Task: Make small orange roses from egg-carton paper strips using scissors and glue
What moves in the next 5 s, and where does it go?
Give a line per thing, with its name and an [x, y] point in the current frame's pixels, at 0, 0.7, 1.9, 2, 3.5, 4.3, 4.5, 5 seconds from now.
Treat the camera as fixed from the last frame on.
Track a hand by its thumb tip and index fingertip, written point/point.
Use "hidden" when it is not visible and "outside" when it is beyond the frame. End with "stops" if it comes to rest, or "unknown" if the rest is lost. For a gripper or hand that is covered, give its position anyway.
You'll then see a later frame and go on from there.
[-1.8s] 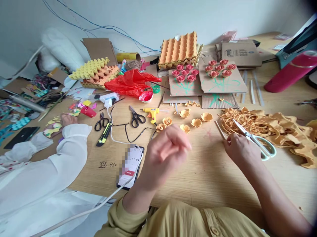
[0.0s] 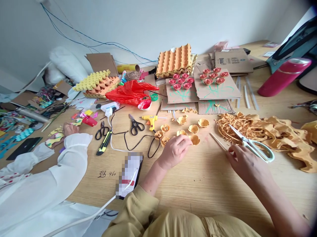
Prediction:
white-handled scissors: [252, 144] [252, 144] [269, 144] [271, 145] [220, 169] [222, 169] [236, 151] [224, 168]
orange egg-carton cup: [195, 140] [208, 154] [204, 155] [204, 157] [204, 161] stops
left hand: [188, 145]/[192, 145] [199, 152]/[203, 151] [204, 156]/[200, 155] [203, 156]/[200, 155] [206, 160]/[205, 162] [205, 160]/[203, 161] stops
right hand: [227, 151]/[229, 153] [211, 157]/[210, 159] [268, 157]/[270, 153] [269, 157]/[270, 156] [223, 176]/[224, 170] [225, 173]/[228, 175] [237, 160]/[243, 162] [226, 178]/[227, 175]

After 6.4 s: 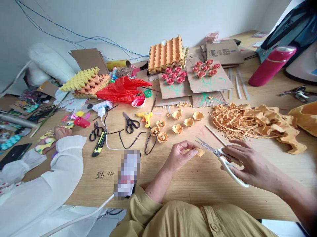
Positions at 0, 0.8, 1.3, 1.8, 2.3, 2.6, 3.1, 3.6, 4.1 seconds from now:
white-handled scissors: hidden [219, 159] [221, 157] [220, 159] [222, 157] [225, 151] [244, 137] [246, 137] [248, 138]
orange egg-carton cup: [200, 152] [199, 154] [200, 153] [199, 154] [200, 153] [199, 151] [193, 145] [189, 144] [187, 145]
left hand: [200, 151]/[199, 152] [202, 153]/[200, 155] [200, 151]/[199, 152] [201, 152]/[198, 154] [200, 152]/[198, 154] [198, 150]/[196, 151] [190, 145]/[186, 146] [184, 143]/[184, 143] [188, 150]/[186, 151]

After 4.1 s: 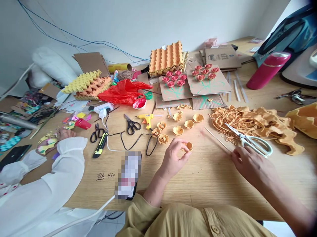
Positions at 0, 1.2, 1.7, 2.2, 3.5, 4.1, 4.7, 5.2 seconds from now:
thin wooden stick: [223, 144] [219, 134] [219, 134] [219, 134] [217, 142] [207, 144] [203, 138] [208, 146]
left hand: [189, 151]/[187, 152] [187, 150]/[186, 144] [188, 152]/[184, 136] [188, 153]/[186, 141] [191, 155]/[187, 143] [196, 157]/[190, 144] [192, 155]/[188, 141] [189, 151]/[184, 140]
right hand: [233, 152]/[236, 157] [214, 148]/[217, 150] [209, 148]/[209, 150] [207, 149]/[206, 151] [221, 147]/[217, 145] [212, 144]/[205, 143] [206, 141]/[203, 142] unknown

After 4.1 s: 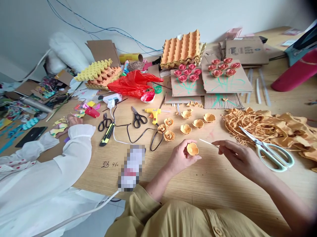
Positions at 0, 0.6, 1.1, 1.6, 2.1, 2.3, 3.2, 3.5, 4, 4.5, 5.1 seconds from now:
thin wooden stick: [218, 147] [213, 141] [221, 151] [248, 186] [227, 151] [226, 151] [232, 154] stops
left hand: [202, 159]/[197, 145] [198, 156]/[195, 141] [196, 152]/[191, 139] [196, 152]/[191, 139] [198, 156]/[195, 141] [198, 158]/[197, 142] [193, 150]/[195, 147] [194, 149]/[195, 147] [196, 149]/[195, 147] stops
right hand: [222, 148]/[214, 146] [215, 144]/[212, 144] unknown

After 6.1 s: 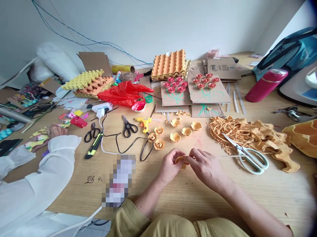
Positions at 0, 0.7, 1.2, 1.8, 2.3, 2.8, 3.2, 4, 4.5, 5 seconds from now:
left hand: [187, 159]/[185, 157] [186, 159]/[185, 157] [185, 159]/[185, 159] [187, 159]/[186, 159] [185, 159]/[186, 160] [186, 158]/[186, 160] [186, 159]/[186, 158] [187, 157]/[185, 157] [184, 155]/[185, 150] [188, 159]/[189, 152]

